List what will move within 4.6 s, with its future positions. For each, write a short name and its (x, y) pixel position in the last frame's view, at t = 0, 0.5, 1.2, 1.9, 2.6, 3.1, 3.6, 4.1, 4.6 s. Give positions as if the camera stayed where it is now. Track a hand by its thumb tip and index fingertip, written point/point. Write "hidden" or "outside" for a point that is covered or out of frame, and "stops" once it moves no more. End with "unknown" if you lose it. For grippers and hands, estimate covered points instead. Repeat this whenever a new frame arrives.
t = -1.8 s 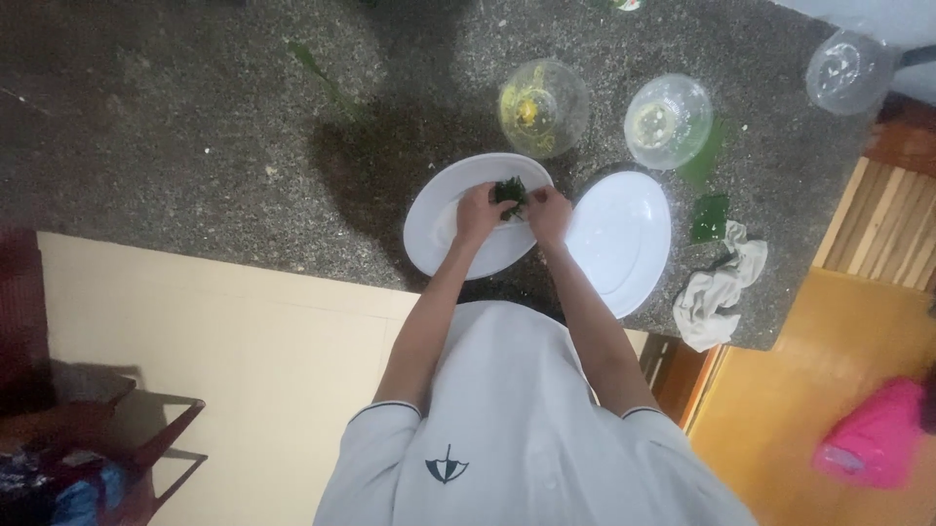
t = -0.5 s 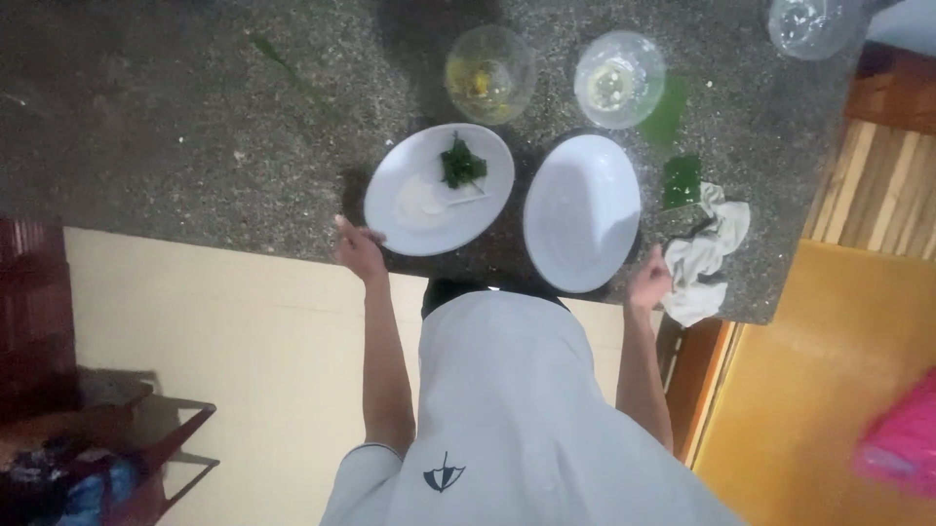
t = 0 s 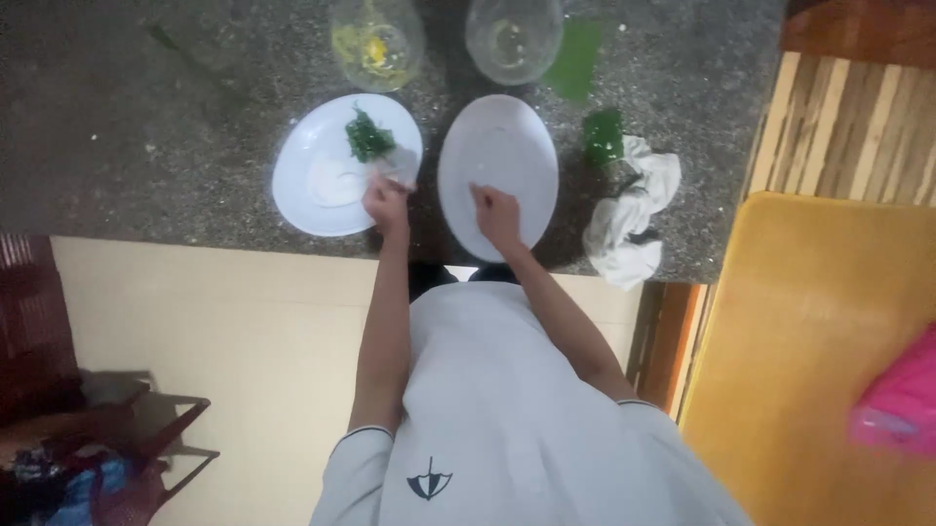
square piece of dark green banana leaf: (603, 136) (603, 136) (603, 136) (603, 136) (568, 146) (498, 164) (459, 163) (439, 163) (382, 174)
crumpled white cloth: (630, 215) (630, 215) (642, 215) (655, 212) stops
left hand: (381, 176)/(401, 184) (391, 183)/(398, 175) (382, 168)/(436, 152) (378, 177)/(416, 167) (483, 188)/(500, 177) (487, 180)/(505, 188) (444, 176)/(466, 172) (412, 180)/(433, 165) (363, 184)/(367, 165)
right hand: (474, 187)/(479, 204) (448, 198)/(454, 176) (677, 204)/(684, 205) (588, 177)/(613, 180) (565, 153)/(582, 154) (497, 182)/(503, 182) (458, 176)/(462, 184) (444, 168)/(437, 185) (418, 167)/(419, 165)

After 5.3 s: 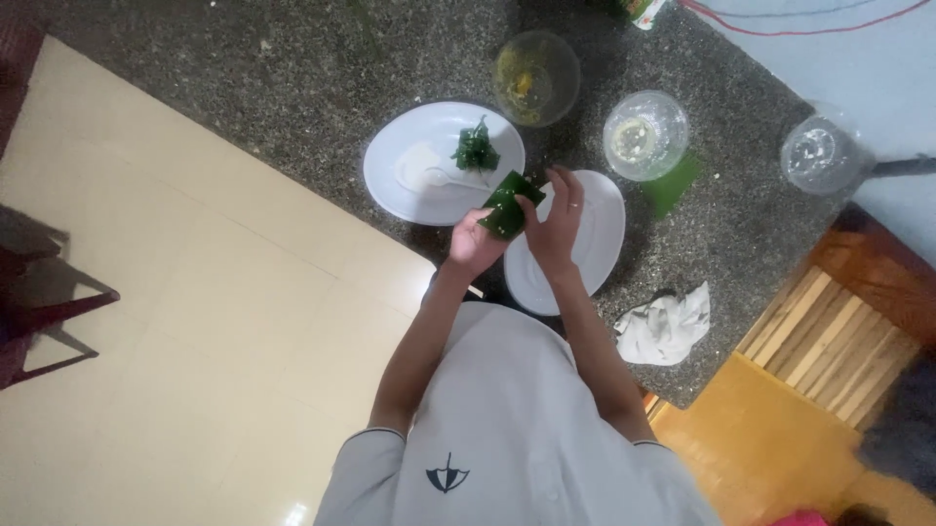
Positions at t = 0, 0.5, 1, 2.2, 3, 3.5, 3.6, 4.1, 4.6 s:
square piece of dark green banana leaf: (510, 205) (511, 207) (510, 214) (440, 174) (390, 150) (364, 162) (363, 162) (362, 152) (355, 155)
left hand: (482, 204)/(486, 207) (490, 212)/(481, 210) (488, 227)/(497, 213) (422, 172)/(438, 172) (374, 154)/(382, 149) (345, 160)/(361, 166) (345, 160)/(361, 165) (347, 155)/(361, 154) (340, 156)/(352, 155)
right hand: (518, 195)/(549, 169) (507, 198)/(533, 173) (500, 208)/(527, 185) (443, 216)/(440, 209) (449, 160)/(446, 157) (446, 150)/(445, 162) (440, 150)/(437, 161) (418, 156)/(419, 159) (410, 149)/(413, 143)

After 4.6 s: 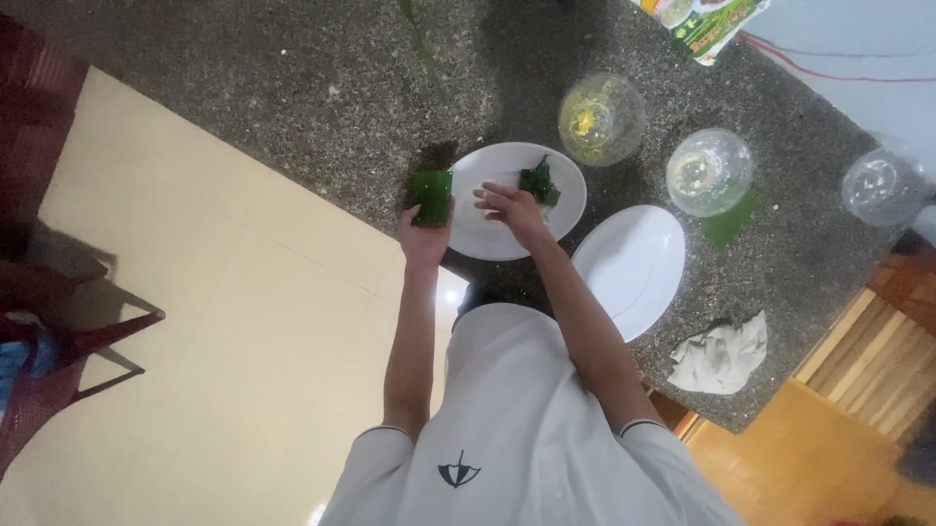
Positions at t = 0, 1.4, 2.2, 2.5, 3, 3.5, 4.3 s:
square piece of dark green banana leaf: (430, 199) (429, 199) (427, 196) (435, 194) (466, 205) (468, 212) (527, 217)
left hand: (419, 202)/(424, 196) (420, 204)/(424, 202) (417, 199)/(421, 194) (415, 192)/(424, 186) (452, 197)/(459, 203) (462, 212)/(467, 217) (499, 211)/(509, 207)
right hand: (486, 194)/(485, 185) (481, 198)/(487, 196) (492, 201)/(482, 187) (495, 192)/(490, 209) (462, 200)/(487, 170) (514, 189)/(512, 186) (727, 344)/(762, 349)

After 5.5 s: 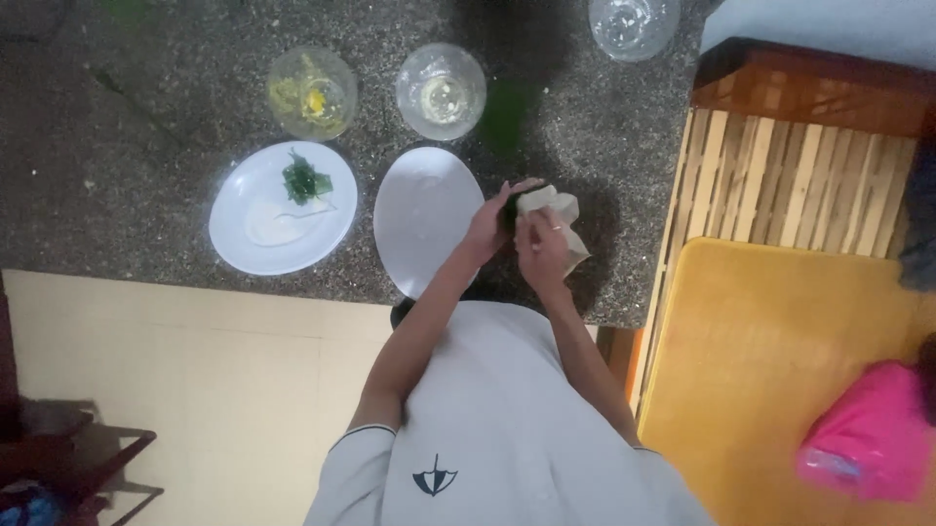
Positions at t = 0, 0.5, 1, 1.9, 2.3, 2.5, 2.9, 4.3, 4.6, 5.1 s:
crumpled white cloth: (551, 219) (571, 214) (566, 222) (562, 229) (565, 226) (567, 236) (564, 231) (547, 235) (551, 243) (551, 242)
left hand: (508, 181)/(536, 178) (502, 186)/(534, 185) (502, 183)/(538, 181) (484, 183)/(523, 175) (466, 188)/(504, 175) (488, 190)/(500, 178) (518, 211)/(517, 213) (497, 215)/(505, 214) (504, 218)/(511, 220) (481, 214)/(491, 205)
right hand: (523, 219)/(522, 224) (535, 209)/(537, 209) (528, 216)/(526, 216) (524, 227)/(527, 224) (599, 218)/(576, 199) (590, 220)/(569, 199) (568, 223)/(560, 211) (521, 235)/(538, 218) (528, 234)/(520, 230) (524, 237)/(537, 219)

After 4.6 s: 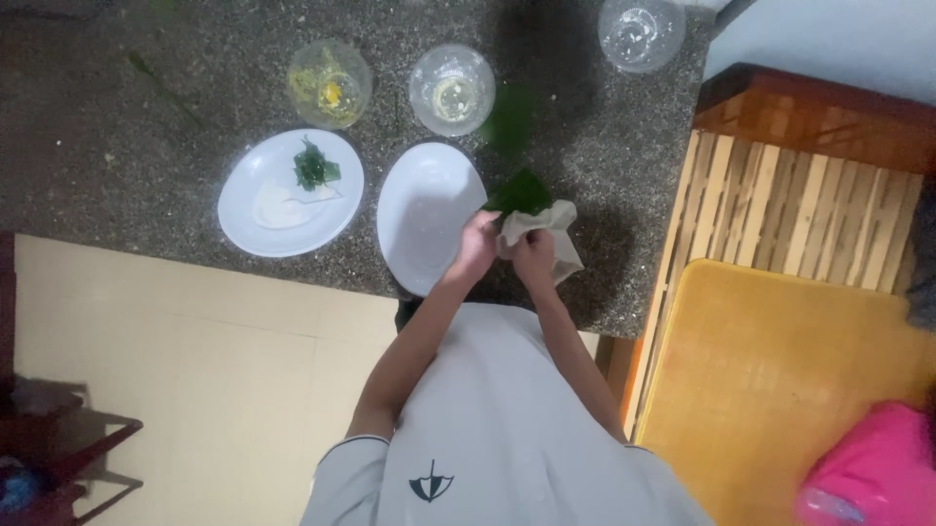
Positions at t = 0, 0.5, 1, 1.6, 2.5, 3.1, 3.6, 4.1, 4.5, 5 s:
square piece of dark green banana leaf: (518, 196) (496, 196) (511, 200) (506, 200) (495, 200) (525, 201) (508, 187) (520, 194) (557, 199) (528, 209)
crumpled white cloth: (541, 234) (540, 231) (545, 231) (548, 228) (553, 234) (554, 231) (546, 234) (552, 235) (570, 230) (559, 233)
left hand: (501, 216)/(508, 218) (476, 205)/(487, 197) (494, 215)/(504, 215) (491, 211)/(505, 204) (488, 219)/(501, 213) (501, 216)/(490, 236) (495, 202)/(528, 197) (509, 198)/(531, 206) (551, 205)/(543, 221) (517, 209)/(529, 219)
right hand: (522, 232)/(515, 228) (519, 235)/(533, 218) (547, 218)/(538, 223) (568, 209)/(568, 204) (571, 232)/(575, 232) (551, 229)/(544, 237) (543, 223)/(552, 224) (528, 227)/(528, 227) (566, 231)/(556, 236) (558, 242)/(554, 225)

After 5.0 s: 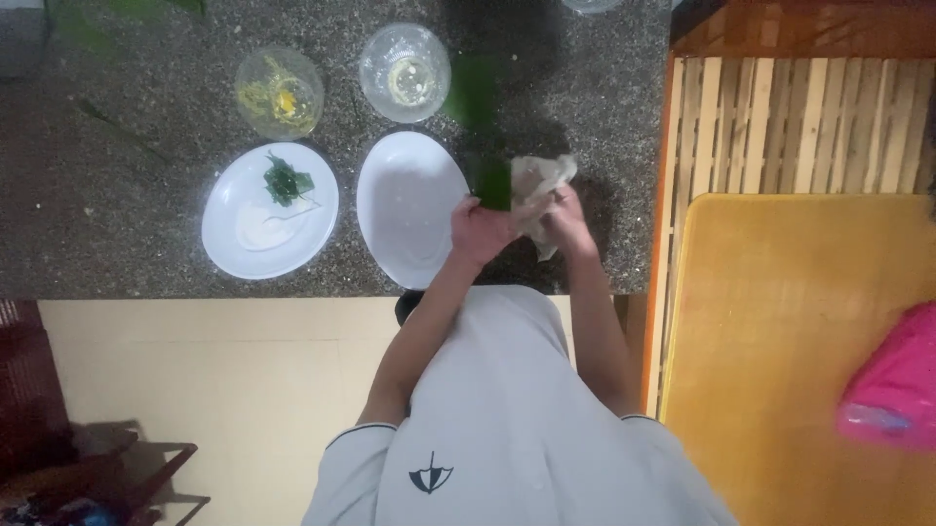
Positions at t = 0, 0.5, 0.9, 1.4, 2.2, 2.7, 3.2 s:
square piece of dark green banana leaf: (491, 181) (518, 200) (508, 164) (514, 175) (509, 169) (471, 199) (328, 239)
crumpled white cloth: (540, 196) (537, 189) (564, 190) (550, 196) (542, 201) (538, 205) (518, 203)
left hand: (481, 183)/(493, 192) (500, 206)/(520, 198) (493, 191)/(529, 149) (490, 186)/(519, 178) (478, 185)/(512, 178) (460, 211)/(467, 200) (324, 247)/(337, 261)
right hand: (540, 206)/(534, 188) (529, 193)/(534, 193) (577, 179)/(575, 169) (553, 175)/(537, 161) (542, 173)/(530, 174) (566, 181)/(580, 181) (526, 227)/(526, 226)

